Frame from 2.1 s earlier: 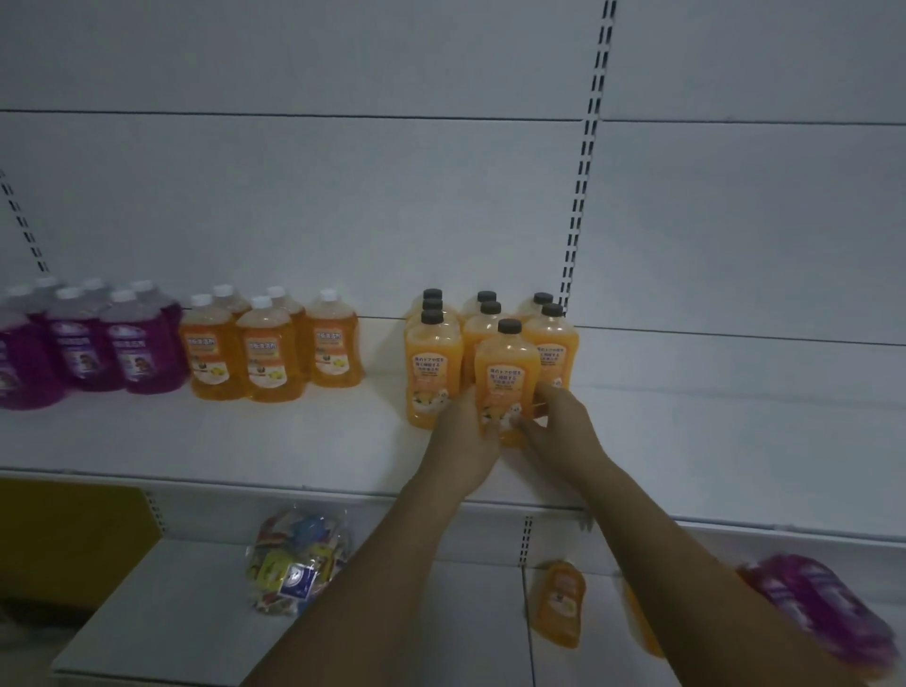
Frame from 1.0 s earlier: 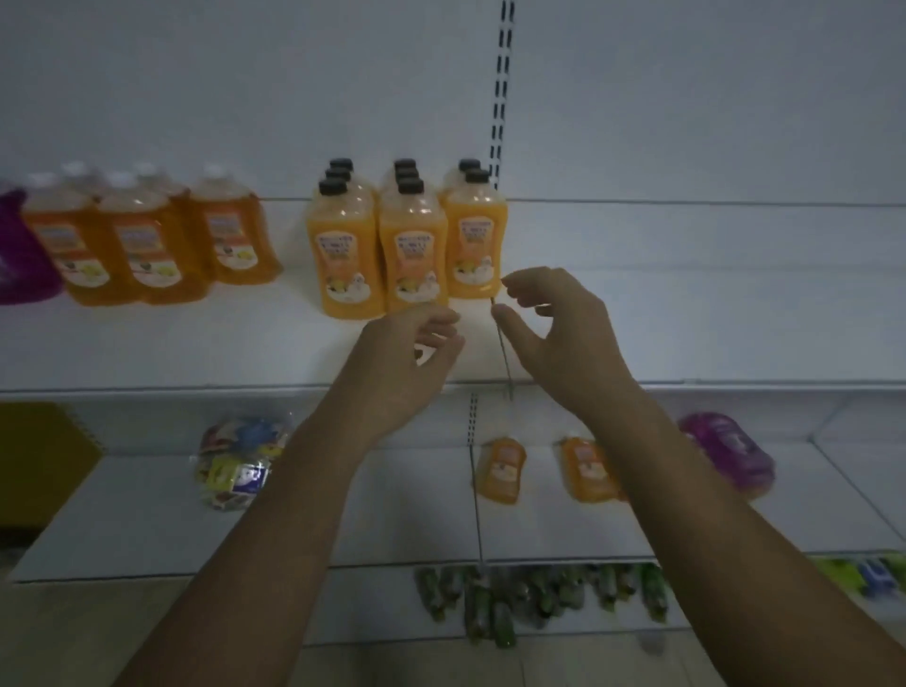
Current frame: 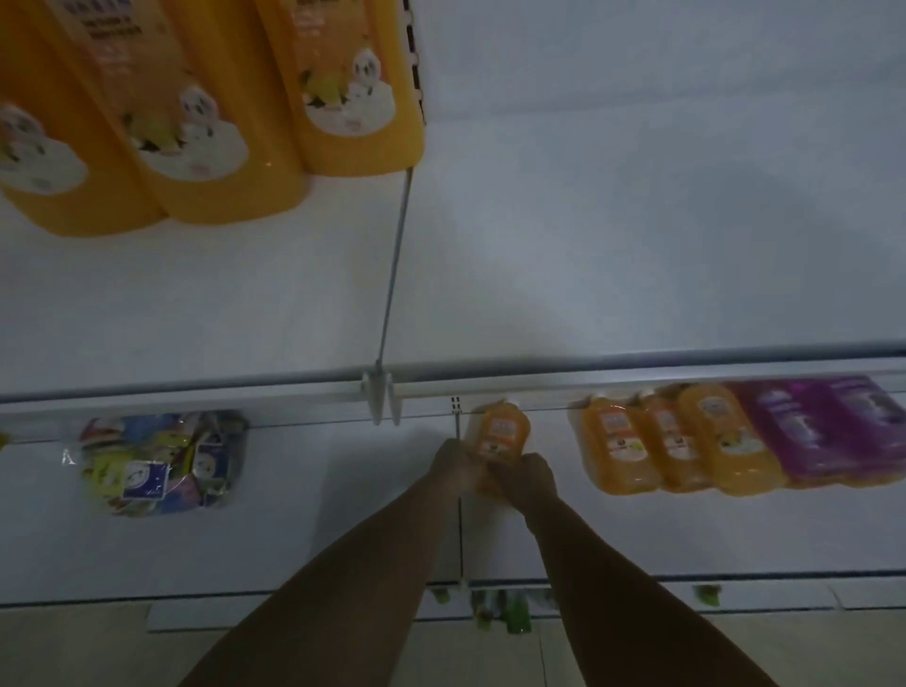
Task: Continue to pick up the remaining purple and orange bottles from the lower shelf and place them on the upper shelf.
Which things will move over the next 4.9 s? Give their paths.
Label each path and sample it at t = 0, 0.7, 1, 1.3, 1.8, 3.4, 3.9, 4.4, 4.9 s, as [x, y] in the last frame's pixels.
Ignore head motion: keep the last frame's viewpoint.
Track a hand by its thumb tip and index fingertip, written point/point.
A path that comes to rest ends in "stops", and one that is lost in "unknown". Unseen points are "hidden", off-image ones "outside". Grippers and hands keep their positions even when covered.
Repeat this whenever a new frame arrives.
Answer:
orange bottle with white cap: [500, 439] [436, 525] [66, 606] outside outside hidden hidden hidden outside
orange bottle with black cap: [726, 435] [726, 435] [726, 435] [726, 435] [726, 435] [726, 435] [737, 423] [739, 429] [694, 587]
left hand: [484, 458]/[479, 467] [413, 616]/[409, 565] outside unknown
right hand: [485, 459]/[503, 473] [432, 614]/[467, 542] outside unknown

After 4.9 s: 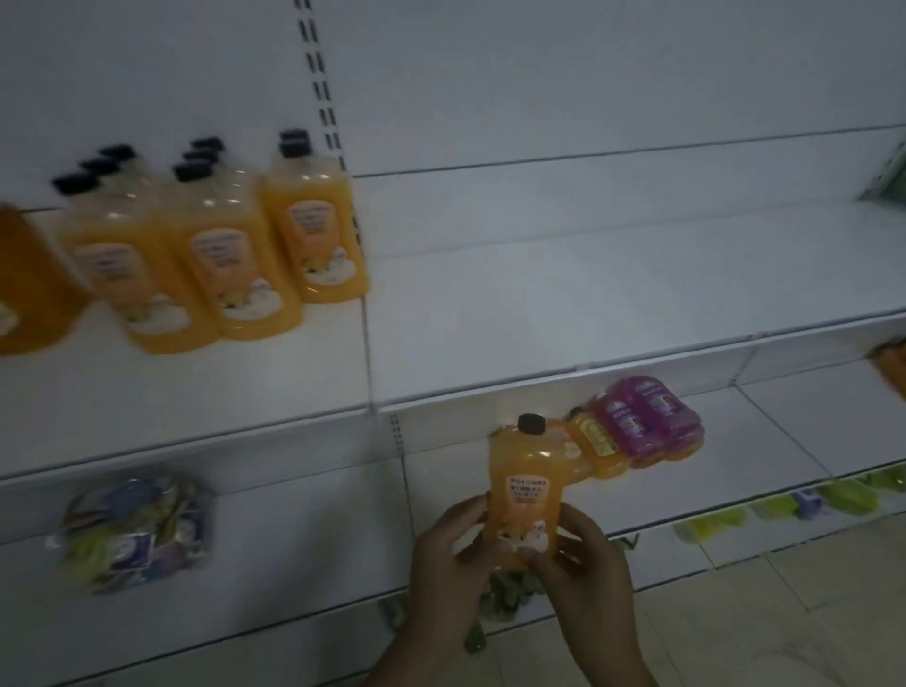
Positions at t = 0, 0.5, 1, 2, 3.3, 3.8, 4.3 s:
orange bottle with black cap: [527, 493] [169, 372] [326, 245] [316, 244] stops
purple bottle with white cap: [661, 407] [661, 407] [661, 407] [661, 407] [665, 403] [680, 405] [550, 491]
left hand: [512, 540]/[506, 500] [112, 488]/[40, 410] [327, 302]/[316, 257] [393, 360]/[398, 324] [655, 416]/[638, 421] [688, 428]/[674, 418] [559, 538]/[517, 486]
right hand: [523, 555]/[542, 511] [158, 490]/[197, 388] [322, 297]/[341, 269] [409, 331]/[429, 286] [674, 414]/[690, 417] [686, 431]/[685, 426] [562, 544]/[572, 489]

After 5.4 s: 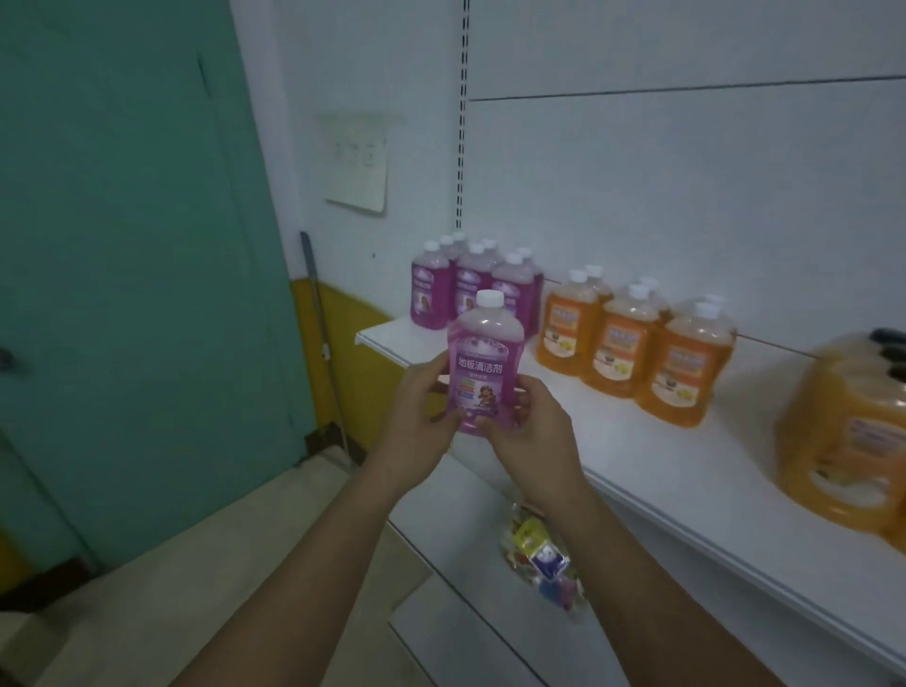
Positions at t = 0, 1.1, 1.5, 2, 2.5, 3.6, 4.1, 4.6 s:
purple bottle with white cap: [484, 364] [460, 295] stops
left hand: [474, 399]/[480, 353] [455, 332]/[458, 304] [456, 330]/[455, 306] [466, 324]/[461, 292] [642, 636]/[663, 492] unknown
right hand: [465, 415]/[497, 380] [446, 329]/[461, 318] [454, 327]/[462, 317] [473, 352]/[505, 331] [654, 661]/[827, 628] unknown

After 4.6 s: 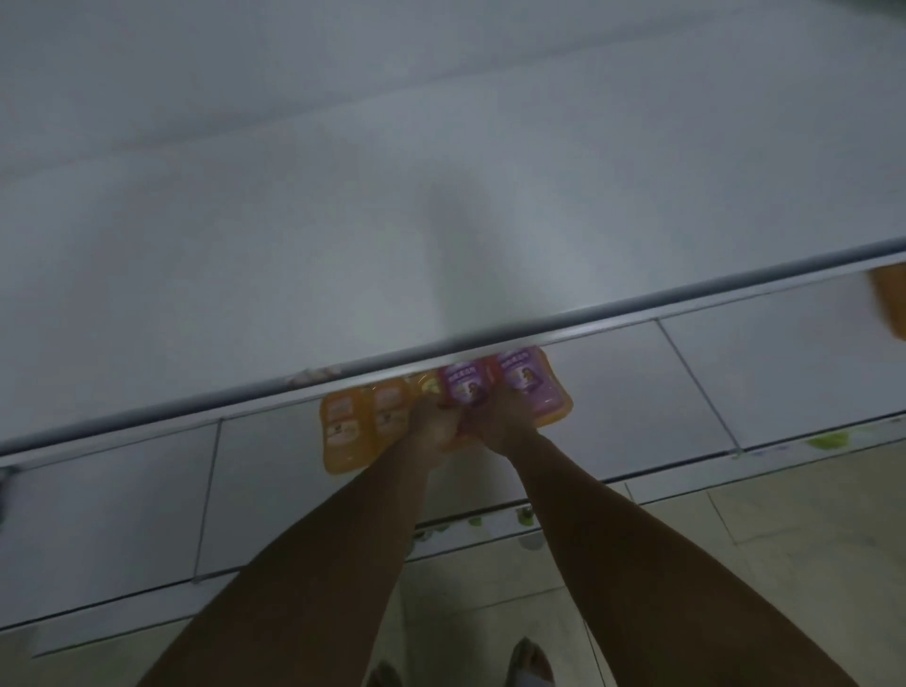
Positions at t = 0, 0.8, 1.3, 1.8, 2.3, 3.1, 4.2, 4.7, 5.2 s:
purple bottle with white cap: [466, 384] [289, 538] outside hidden outside outside hidden hidden hidden
left hand: [469, 401]/[469, 403] [272, 627]/[251, 587] outside unknown
right hand: [451, 411]/[473, 391] [302, 617]/[314, 550] outside unknown

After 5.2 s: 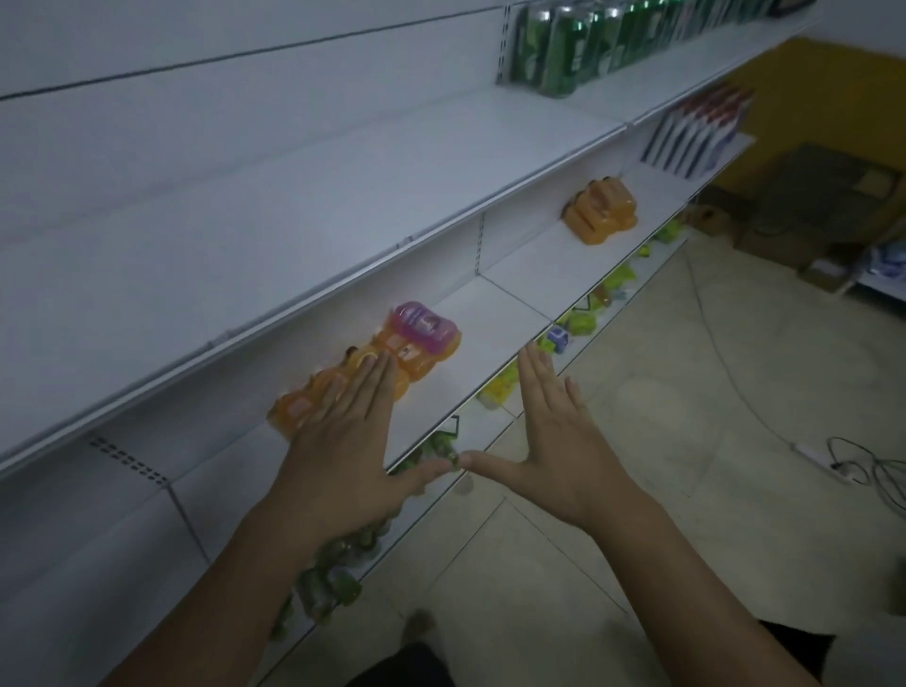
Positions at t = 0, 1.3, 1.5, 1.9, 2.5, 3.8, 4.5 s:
purple bottle with white cap: [425, 327] [431, 316] [434, 327] [370, 419] hidden hidden hidden
left hand: [451, 457]/[385, 345] [442, 340]/[432, 333] [452, 349]/[435, 342] [400, 443]/[357, 436] unknown
right hand: [460, 454]/[527, 341] [445, 333]/[446, 332] [450, 352]/[451, 338] [414, 448]/[399, 401] unknown

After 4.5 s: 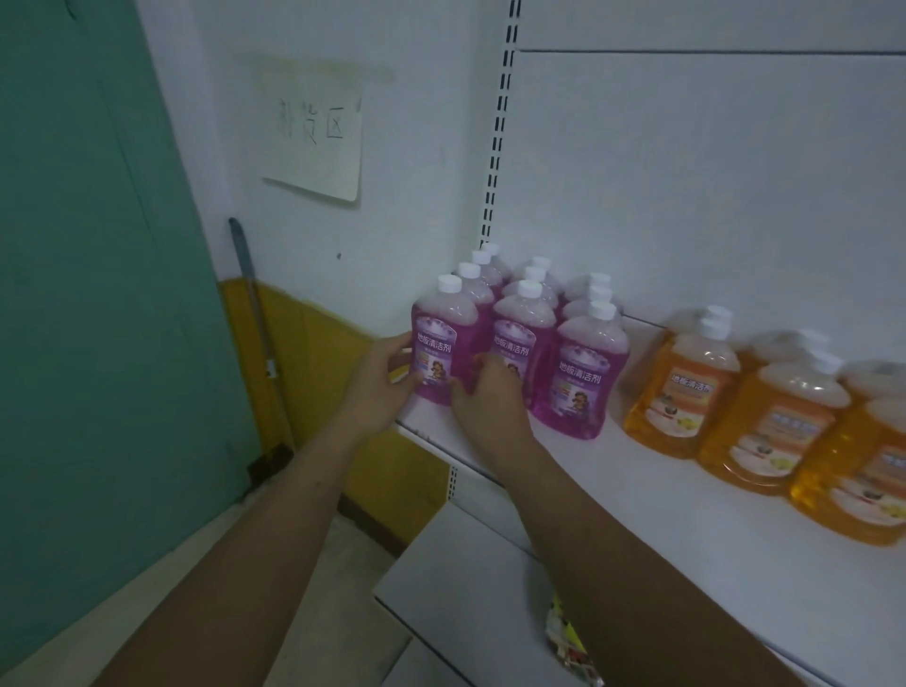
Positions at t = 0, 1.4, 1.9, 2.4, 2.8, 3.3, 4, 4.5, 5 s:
left hand: [424, 372]/[430, 331] outside/[781, 501] unknown
right hand: [456, 380]/[467, 367] outside unknown

